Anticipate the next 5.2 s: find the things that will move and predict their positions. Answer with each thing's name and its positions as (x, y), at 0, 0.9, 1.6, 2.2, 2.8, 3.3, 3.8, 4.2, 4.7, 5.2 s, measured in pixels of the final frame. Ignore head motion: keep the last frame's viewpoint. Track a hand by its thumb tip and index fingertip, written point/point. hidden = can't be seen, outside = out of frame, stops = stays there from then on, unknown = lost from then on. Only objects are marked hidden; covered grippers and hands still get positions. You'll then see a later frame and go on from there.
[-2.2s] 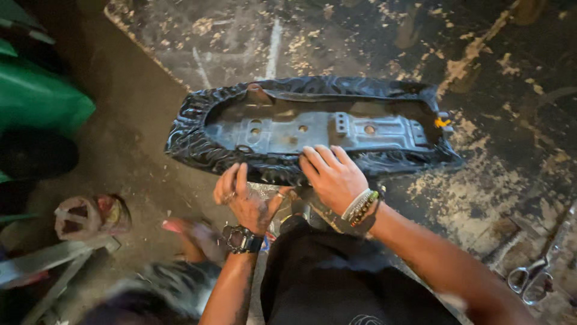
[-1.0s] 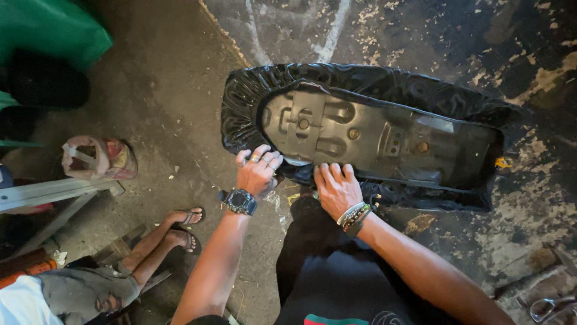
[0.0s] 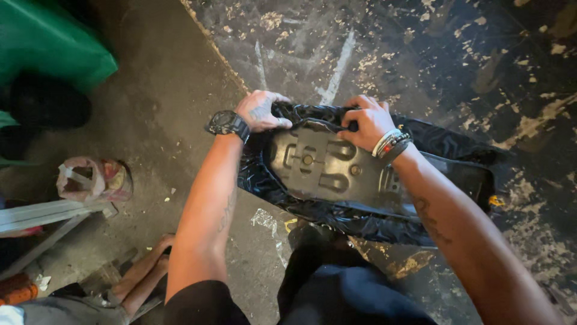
motorcycle seat with black swirl-patterned cover: (365, 172) (360, 171) (361, 170) (357, 172) (354, 170) (363, 170) (365, 172) (359, 168) (385, 151) (420, 105)
left hand: (289, 126)/(287, 101) (286, 122)/(288, 99) (294, 127)/(293, 114) (295, 135)/(296, 123) (283, 142)/(282, 122) (276, 200)/(287, 186) (274, 198)/(287, 184) (272, 189)/(284, 176) (281, 156)/(300, 123) (408, 84)/(412, 47)
right hand: (342, 138)/(348, 128) (339, 130)/(338, 121) (338, 128)/(331, 120) (336, 142)/(326, 125) (323, 186)/(327, 163) (328, 218)/(321, 197) (326, 216)/(322, 196) (328, 215)/(319, 194) (387, 175)/(406, 144) (415, 89)/(433, 62)

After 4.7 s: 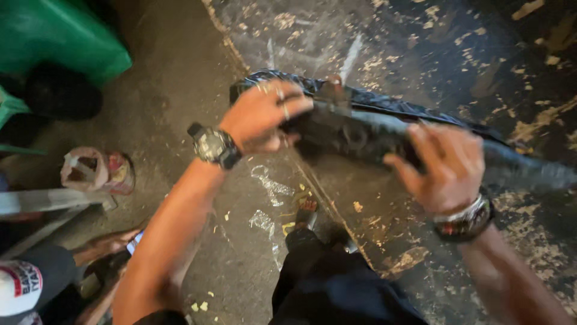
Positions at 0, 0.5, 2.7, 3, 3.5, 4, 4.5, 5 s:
motorcycle seat with black swirl-patterned cover: (388, 134) (425, 92) hidden (418, 105) (429, 128) (434, 126) (421, 123) (422, 122)
left hand: (287, 134)/(309, 101) (415, 70)/(421, 34) unknown
right hand: (388, 158)/(408, 127) (421, 76)/(440, 50) unknown

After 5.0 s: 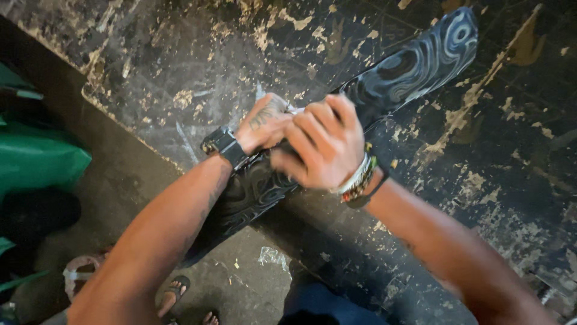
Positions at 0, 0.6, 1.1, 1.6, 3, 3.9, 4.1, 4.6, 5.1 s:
motorcycle seat with black swirl-patterned cover: (329, 137) (330, 141) (329, 140) (340, 149) (358, 192) stops
small hammer: hidden hidden hidden hidden outside (551, 310) (570, 307) (453, 253) (524, 269)
left hand: (295, 126)/(291, 119) (307, 124)/(304, 121) (314, 132)/(310, 132) (305, 138)/(312, 124) (392, 259)/(396, 230) (398, 252)/(401, 227) (399, 249)/(402, 229) (392, 245)/(393, 221) (393, 242)/(396, 223)
right hand: (278, 152)/(294, 130) (282, 156)/(306, 134) (282, 150)/(320, 132) (303, 143)/(333, 125) (410, 238)/(407, 230) (537, 311)/(558, 324) (556, 310)/(556, 313) (453, 276)/(452, 265) (513, 286)/(512, 276)

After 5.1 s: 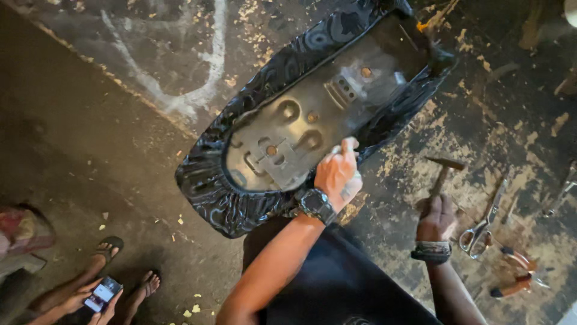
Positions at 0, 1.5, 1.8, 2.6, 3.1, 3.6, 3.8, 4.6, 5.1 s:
motorcycle seat with black swirl-patterned cover: (316, 116) outside (265, 15) (296, 96) (304, 92) (450, 60) (477, 71) (379, 85) (371, 83)
small hammer: (438, 184) (417, 200) stops
left hand: (349, 163)/(354, 144) outside (238, 43)/(221, 23) (312, 164)/(314, 154) (306, 159)/(307, 142) (382, 103)/(397, 89) (397, 100)/(410, 90) (314, 139)/(332, 137) (318, 140)/(326, 135)
right hand: (435, 195)/(434, 188) outside (233, 9)/(249, 12) (324, 162)/(325, 146) (322, 152)/(333, 131) (434, 71)/(453, 91) (437, 75)/(454, 96) (336, 149)/(352, 130) (330, 147)/(344, 136)

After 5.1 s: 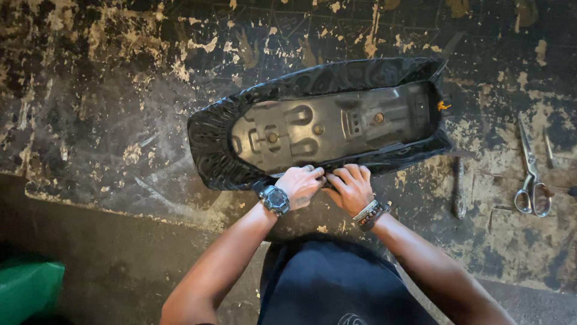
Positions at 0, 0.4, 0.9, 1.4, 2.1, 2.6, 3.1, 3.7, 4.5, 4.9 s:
motorcycle seat with black swirl-patterned cover: (322, 125) (323, 125) (323, 127) (324, 131) (324, 133) (318, 135) (318, 135) (310, 133) (322, 126) (321, 125)
small hammer: (458, 185) (458, 185) (458, 185) (458, 185) (448, 209) (368, 198) (385, 192) (378, 193) (360, 195) (359, 196)
left hand: (312, 190)/(317, 182) (311, 192)/(318, 183) (309, 196)/(313, 190) (312, 198)/(321, 189) (323, 195)/(324, 186) (319, 197)/(322, 189) (320, 199)/(323, 190) (321, 197)/(316, 172) (276, 110)/(251, 85) (277, 101)/(250, 88)
right hand: (325, 190)/(329, 176) (326, 190)/(332, 180) (327, 191)/(331, 182) (367, 187)/(382, 173) (436, 225)/(433, 218) (372, 216)/(376, 206) (377, 212)/(382, 203) (378, 213)/(381, 201) (362, 214)/(364, 200) (361, 215)/(364, 200)

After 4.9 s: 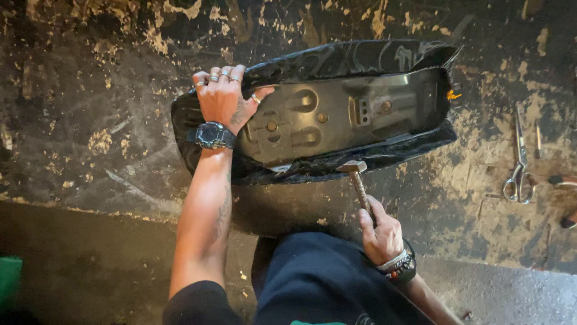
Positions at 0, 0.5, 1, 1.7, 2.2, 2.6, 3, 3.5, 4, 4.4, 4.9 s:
motorcycle seat with black swirl-patterned cover: (322, 115) (323, 113) (322, 115) (322, 114) (319, 116) (317, 114) (323, 109) (328, 111) (421, 123) (300, 70) (318, 128)
small hammer: (360, 190) (363, 191) (363, 183) (379, 182) (375, 183) (361, 180) (394, 180) (456, 190) (444, 197) stops
left hand: (272, 87)/(241, 71) (272, 88)/(240, 72) (270, 90)/(239, 73) (268, 88)/(238, 71) (269, 90)/(237, 72) (270, 90)/(237, 71) (275, 84)/(245, 66) (344, 172)/(345, 159) (386, 133)/(369, 114) (172, 145)/(197, 126) (225, 228)/(232, 221)
right hand: (363, 211)/(365, 194) (368, 209)/(368, 193) (365, 205)/(366, 190) (380, 206)/(382, 190) (373, 202)/(376, 190) (368, 201)/(370, 192) (395, 201)/(395, 192) (444, 196)/(474, 193) (392, 174)/(373, 151) (435, 174)/(459, 67) (354, 130)/(320, 110)

